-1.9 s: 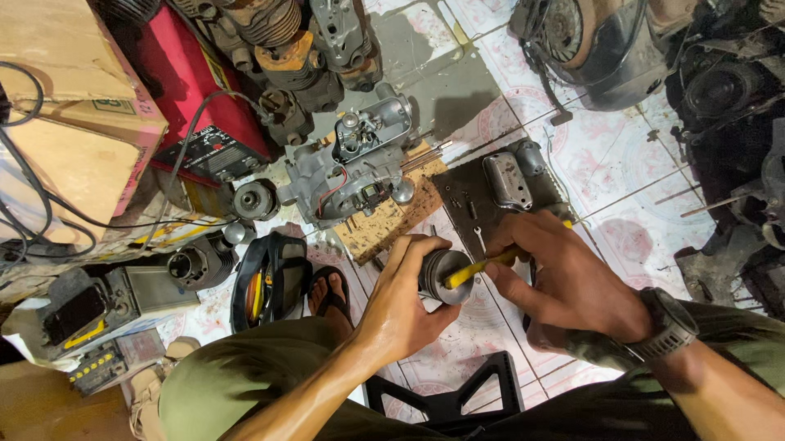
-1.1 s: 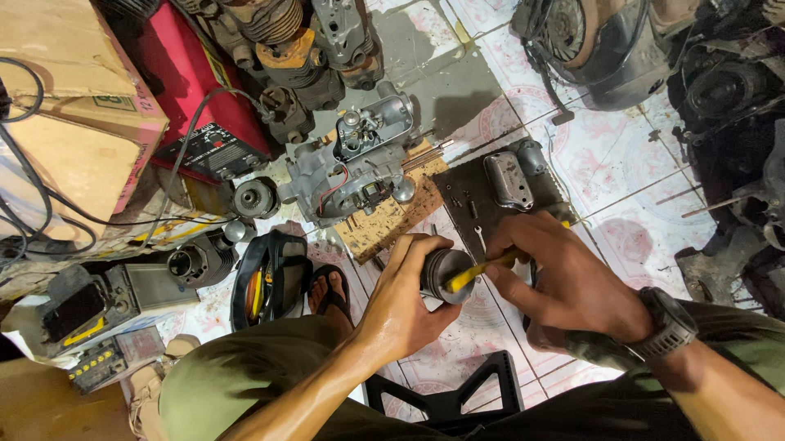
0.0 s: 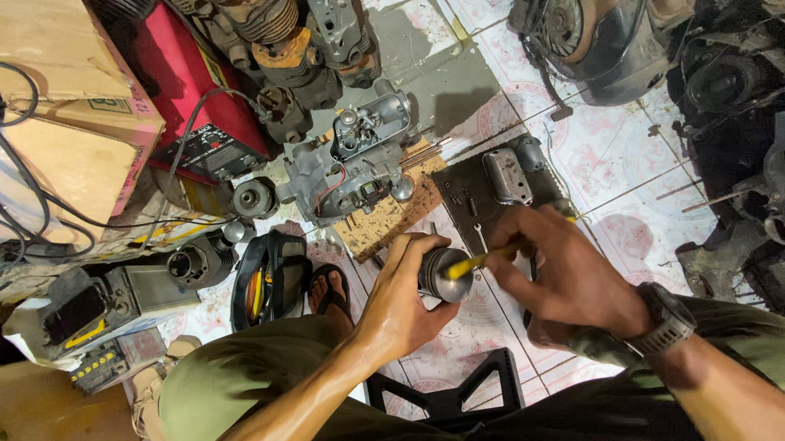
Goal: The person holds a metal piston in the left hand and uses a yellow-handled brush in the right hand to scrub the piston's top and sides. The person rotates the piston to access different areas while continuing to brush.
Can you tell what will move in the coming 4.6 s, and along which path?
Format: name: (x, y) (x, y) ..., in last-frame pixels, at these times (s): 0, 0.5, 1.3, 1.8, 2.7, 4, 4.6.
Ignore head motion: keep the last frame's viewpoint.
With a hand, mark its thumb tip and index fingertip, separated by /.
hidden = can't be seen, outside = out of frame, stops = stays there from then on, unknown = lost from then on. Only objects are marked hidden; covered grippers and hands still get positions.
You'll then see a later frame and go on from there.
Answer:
right hand: (491, 263)/(498, 252) (492, 262)/(499, 250) (484, 263)/(492, 250) (493, 246)/(503, 236) (493, 245)/(503, 236) (495, 246)/(504, 233) (487, 265)/(493, 252)

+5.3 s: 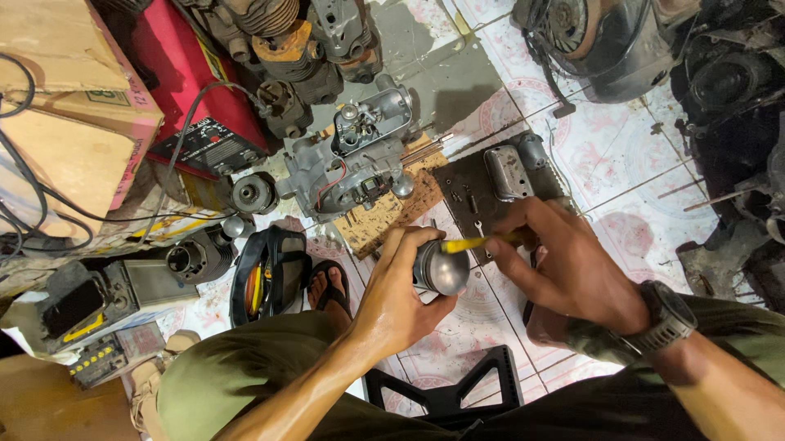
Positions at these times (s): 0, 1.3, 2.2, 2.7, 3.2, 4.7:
yellow-handled brush: (507, 238) (506, 246) (499, 252) (502, 250) (510, 239) (503, 255)
right hand: (494, 247)/(501, 233) (492, 257)/(501, 247) (491, 264)/(497, 249) (492, 261)/(502, 250) (499, 252)/(506, 244) (489, 268)/(495, 259)

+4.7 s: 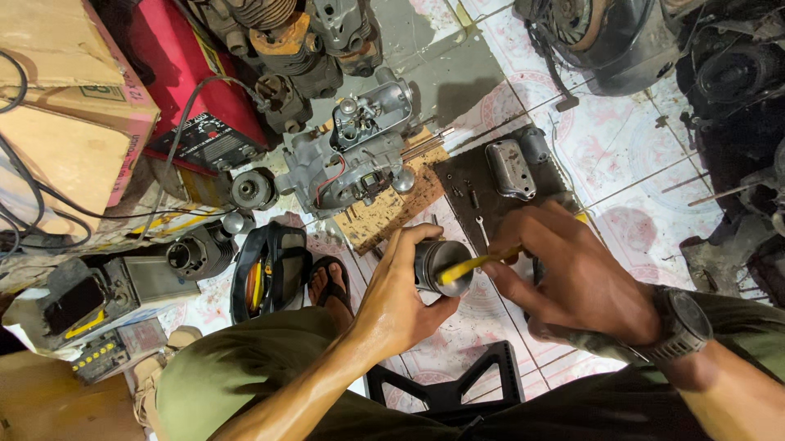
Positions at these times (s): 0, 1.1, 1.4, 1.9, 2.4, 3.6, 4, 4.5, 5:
yellow-handled brush: (503, 254) (510, 236) (511, 238) stops
right hand: (488, 268)/(495, 258) (500, 250)/(506, 231) (495, 252)/(507, 239) (497, 252)/(504, 233) (497, 255)/(502, 235) (500, 249)/(508, 232) (496, 249)/(504, 234) (498, 249)/(508, 234) (496, 255)/(504, 240)

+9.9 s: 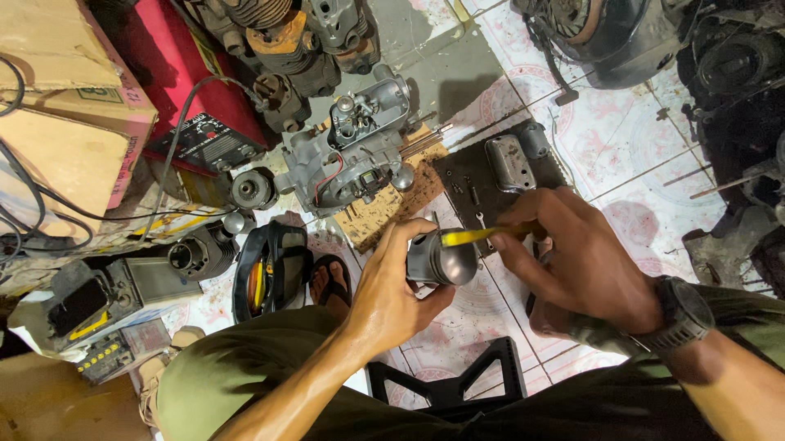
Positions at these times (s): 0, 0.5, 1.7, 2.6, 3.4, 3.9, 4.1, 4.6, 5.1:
yellow-handled brush: (509, 230) (512, 233) (514, 238) (508, 244) stops
right hand: (503, 243)/(509, 225) (503, 247)/(510, 230) (502, 250)/(506, 231) (497, 256)/(505, 234) (496, 261)/(497, 240) stops

